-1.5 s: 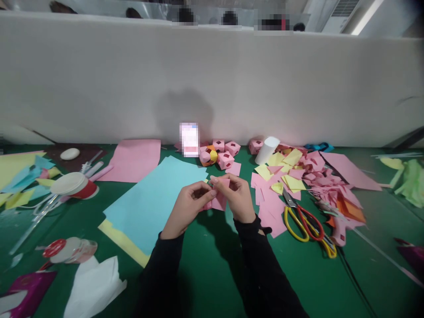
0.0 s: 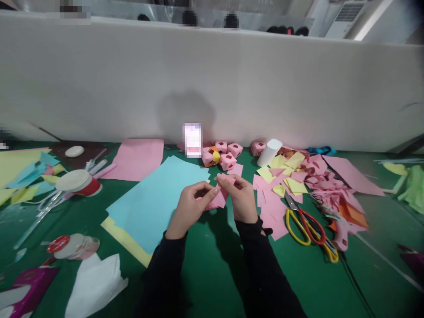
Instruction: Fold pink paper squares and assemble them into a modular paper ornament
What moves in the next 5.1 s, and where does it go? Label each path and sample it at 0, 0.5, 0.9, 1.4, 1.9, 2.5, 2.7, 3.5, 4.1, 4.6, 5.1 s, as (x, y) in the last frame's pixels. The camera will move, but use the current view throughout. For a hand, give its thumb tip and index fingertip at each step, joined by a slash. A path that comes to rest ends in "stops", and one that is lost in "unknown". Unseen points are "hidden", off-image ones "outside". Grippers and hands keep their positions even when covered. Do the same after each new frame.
pink paper square: (225, 186) (243, 183) (231, 191) (224, 196) (220, 197) (218, 199) (218, 200) (220, 202) (219, 197) (216, 199) (213, 195)
folded pink paper module assembly: (214, 202) (214, 202) (214, 202) (207, 199) stops
left hand: (221, 188)/(216, 199) (220, 189)/(218, 199) (212, 187)/(211, 198) (200, 211)/(198, 184) (198, 211)/(200, 184) (201, 212)/(202, 184) (201, 212)/(201, 185) (202, 212)/(199, 179) (202, 211)/(200, 179) (202, 211)/(201, 180) (208, 204)/(204, 172)
right hand: (219, 177)/(218, 179) (245, 169)/(241, 171) (224, 183)/(227, 182) (224, 193)/(226, 184) (220, 193)/(219, 190) (220, 191)/(214, 189) (221, 192)/(216, 187) (224, 199)/(219, 193) (224, 197)/(219, 192) (217, 197)/(213, 196) (213, 188)/(216, 194)

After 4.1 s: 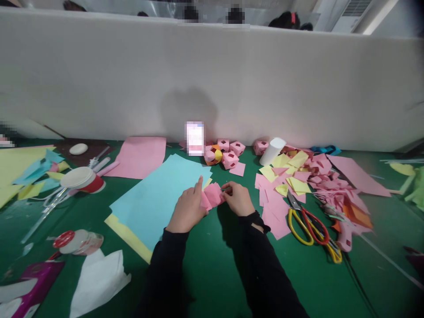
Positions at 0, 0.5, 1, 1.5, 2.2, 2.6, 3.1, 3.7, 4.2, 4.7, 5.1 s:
pink paper square: (221, 195) (218, 198) (215, 193) (215, 191) (215, 193) (215, 192) (216, 185) (212, 182) (212, 182) (207, 185) (203, 186)
left hand: (204, 210)/(202, 178) (204, 209)/(203, 178) (210, 203)/(206, 170) (214, 202)/(211, 171) (214, 203)/(210, 172) (214, 204)/(210, 172) (206, 202)/(204, 173) (212, 184)/(200, 166) (208, 188)/(202, 164) (205, 180)/(196, 165) (205, 181)/(195, 166)
right hand: (226, 195)/(220, 190) (219, 196)/(214, 194) (215, 186)/(218, 192) (218, 192)/(218, 198) (219, 195)/(215, 193) (219, 193)/(216, 192) (221, 187)/(220, 189) (218, 185)/(217, 187) (217, 186)/(217, 187) (217, 184)/(216, 181) (216, 185)/(215, 171)

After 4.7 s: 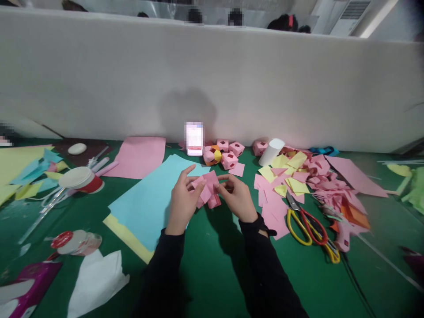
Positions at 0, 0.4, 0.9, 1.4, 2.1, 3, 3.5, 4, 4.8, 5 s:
pink paper square: (206, 185) (202, 186) (202, 185) (210, 184) (214, 183) (213, 185) (213, 185) (210, 187) (210, 184) (210, 183)
left hand: (204, 181)/(195, 166) (205, 181)/(194, 166) (204, 180)/(196, 168) (206, 174)/(209, 175) (218, 187)/(212, 169) (219, 187)/(211, 170) (220, 187)/(212, 171) (218, 190)/(211, 171) (215, 187)/(205, 169) (215, 186)/(205, 169)
right hand: (216, 184)/(215, 181) (215, 186)/(215, 171) (206, 198)/(205, 189) (214, 183)/(215, 185) (214, 183)/(216, 179) (217, 183)/(217, 183) (217, 183)/(217, 183) (216, 184)/(216, 185) (213, 188)/(217, 193) (215, 185)/(218, 190)

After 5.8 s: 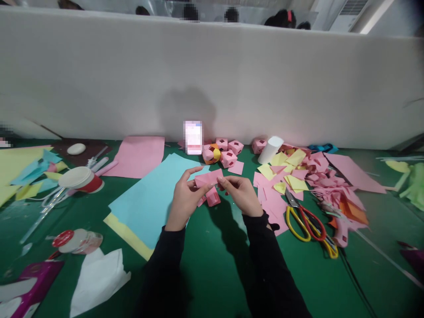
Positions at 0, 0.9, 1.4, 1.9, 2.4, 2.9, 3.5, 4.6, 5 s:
pink paper square: (209, 179) (212, 174) (217, 182) (225, 178) (222, 185) (220, 194) (216, 196) (216, 182) (212, 185)
left hand: (214, 183)/(205, 169) (208, 177)/(197, 167) (210, 180)/(200, 169) (204, 186)/(194, 172) (205, 206)/(192, 176) (202, 201)/(194, 174) (213, 201)/(208, 169) (219, 191)/(213, 164) (218, 192)/(213, 163)
right hand: (218, 177)/(217, 188) (220, 174)/(218, 182) (225, 180)/(223, 176) (231, 180)/(230, 176) (227, 186)/(226, 182) (219, 194)/(218, 192) (212, 192)/(214, 200) (220, 181)/(227, 188) (218, 181)/(223, 184)

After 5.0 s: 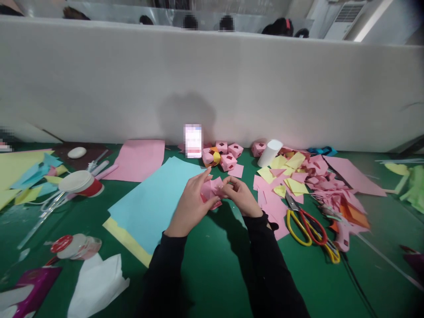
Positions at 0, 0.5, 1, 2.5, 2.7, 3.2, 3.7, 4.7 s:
left hand: (218, 196)/(213, 167) (216, 193)/(211, 169) (211, 187)/(199, 166) (215, 191)/(203, 171) (216, 191)/(206, 171) stops
right hand: (218, 185)/(223, 188) (216, 190)/(215, 173) (218, 187)/(212, 182) (217, 181)/(216, 184) (218, 180)/(216, 184) (217, 180)/(217, 184) (217, 180)/(220, 188) (222, 175)/(226, 191)

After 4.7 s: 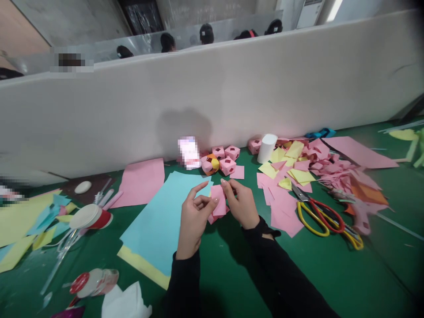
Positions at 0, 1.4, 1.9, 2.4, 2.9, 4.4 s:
pink paper square: (219, 199) (207, 191) (207, 191) (211, 195) (209, 193) (220, 205)
left hand: (218, 197)/(209, 183) (208, 193)/(195, 181) (209, 192)/(196, 182) (211, 193)/(202, 184) (209, 192)/(203, 186) (216, 217)/(203, 187)
right hand: (222, 181)/(230, 197) (210, 194)/(215, 204) (211, 195)/(215, 203) (214, 200)/(216, 203) (213, 196)/(210, 193) (220, 193)/(220, 203)

